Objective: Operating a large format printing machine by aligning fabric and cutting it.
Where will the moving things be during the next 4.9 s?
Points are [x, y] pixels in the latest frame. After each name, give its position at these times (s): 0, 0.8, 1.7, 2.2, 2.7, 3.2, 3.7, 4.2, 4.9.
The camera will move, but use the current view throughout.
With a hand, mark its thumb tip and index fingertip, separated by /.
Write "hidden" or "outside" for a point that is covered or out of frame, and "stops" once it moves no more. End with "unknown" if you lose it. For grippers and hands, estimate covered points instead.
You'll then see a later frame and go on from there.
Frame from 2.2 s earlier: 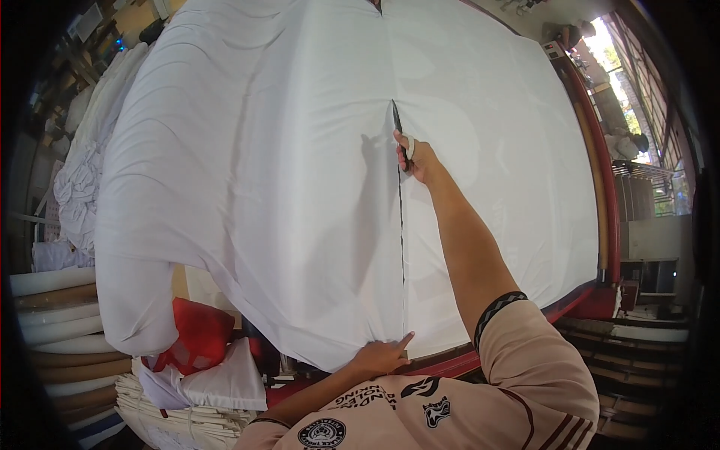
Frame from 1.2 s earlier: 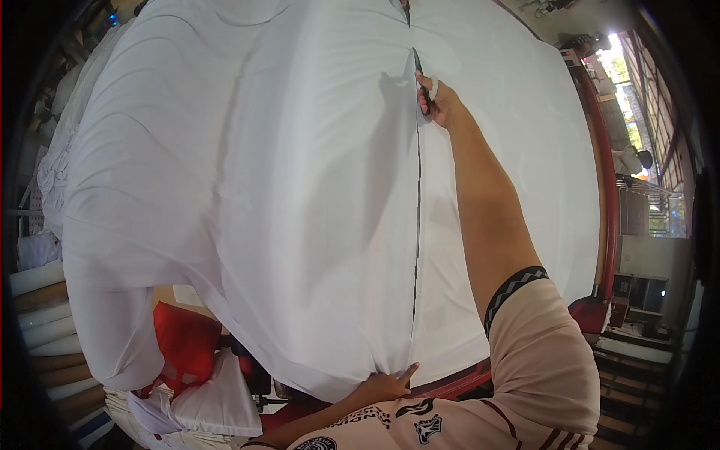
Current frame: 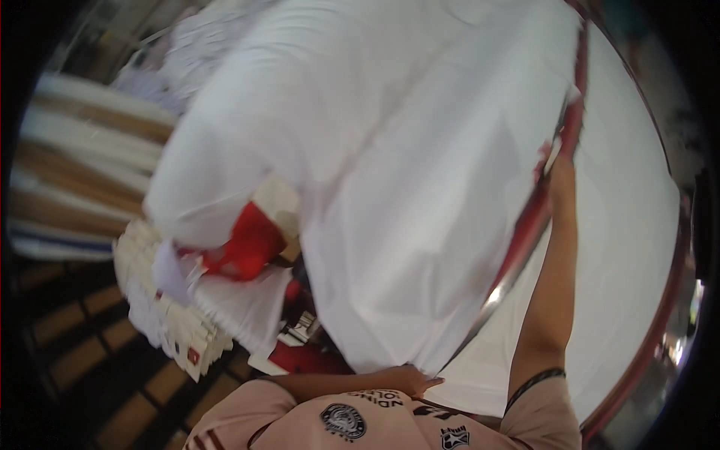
white-handled scissors: [554, 148] [219, 119] [468, 444] [462, 432] [491, 407] [517, 413] hidden hidden [507, 419]
white fabric sheet: [613, 236] [613, 236] [568, 328] [587, 309] [624, 353] [613, 397] [587, 417] [584, 401] [603, 346]
red-printed transfer paper sheet: hidden hidden [563, 323] [582, 300] [615, 379] [605, 421] [581, 419] [576, 400] [586, 357]
large roll of white fabric: [264, 101] [301, 46] [452, 87] stops
left hand: [422, 401]/[442, 379] [365, 404]/[374, 396] [467, 343]/[472, 318] [466, 324]/[455, 319] [591, 444]/[599, 426] outside outside outside [488, 375]/[494, 354]
right hand: [544, 144]/[534, 149] [214, 193]/[240, 153] [454, 447]/[469, 444] [458, 441]/[474, 432] [484, 420]/[499, 411] [507, 430]/[523, 418] outside/[516, 443] outside [567, 427]/[567, 424]

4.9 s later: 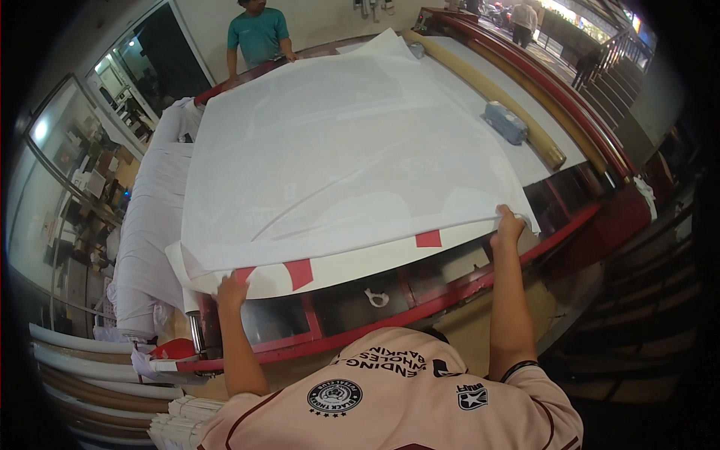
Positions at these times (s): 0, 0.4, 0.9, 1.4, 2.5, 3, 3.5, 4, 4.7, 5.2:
white fabric sheet: [343, 163] [329, 155] [313, 161] [299, 188] [298, 194] [295, 195] [296, 190] [281, 191] [293, 209] [285, 202]
red-printed transfer paper sheet: [338, 186] [328, 178] [314, 190] [286, 211] [279, 229] [281, 230] [283, 214] [283, 214] [279, 222] [273, 216]
left hand: [249, 282]/[233, 270] [254, 302]/[240, 301] [224, 270]/[209, 254] [183, 292]/[164, 288] [166, 318]/[170, 324] [190, 335]/[182, 336] [205, 268]/[198, 253] [219, 301]/[217, 292] [195, 322]/[188, 315] [190, 325]/[189, 325]
right hand: [497, 207]/[501, 206] [479, 219]/[482, 220] [487, 216]/[492, 220] [401, 245]/[417, 221] [402, 242]/[419, 220] [404, 242]/[420, 220] [404, 241]/[419, 217] [404, 254]/[403, 244] [424, 273]/[415, 256] [426, 272]/[419, 255]

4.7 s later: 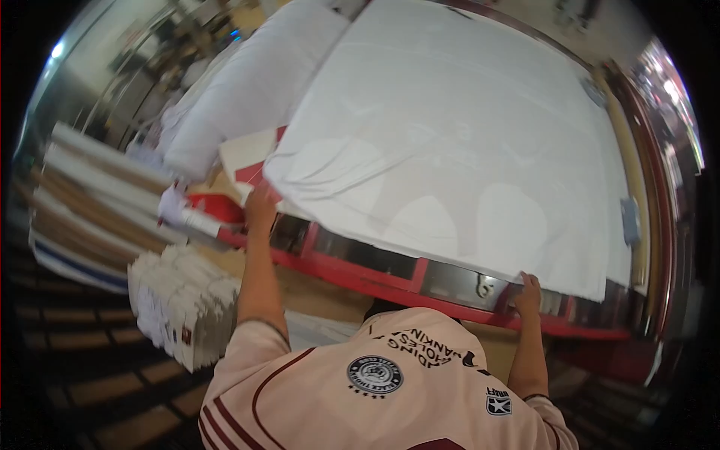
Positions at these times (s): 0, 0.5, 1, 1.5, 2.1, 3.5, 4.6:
white fabric sheet: [450, 152] [441, 138] [441, 144] [474, 148] stops
red-printed transfer paper sheet: [439, 157] [429, 145] [428, 149] [466, 155] stops
left hand: [274, 197]/[270, 186] [260, 194]/[255, 193] [249, 197]/[245, 205] [449, 243]/[459, 222] [531, 288]/[543, 267] [580, 290]/[582, 276] [573, 306]/[569, 295]
right hand: [521, 291]/[524, 273] [522, 292]/[526, 273] [522, 293]/[526, 275] [508, 356]/[528, 344] [470, 419]/[472, 418] [572, 379]/[573, 376] [564, 329]/[564, 325]

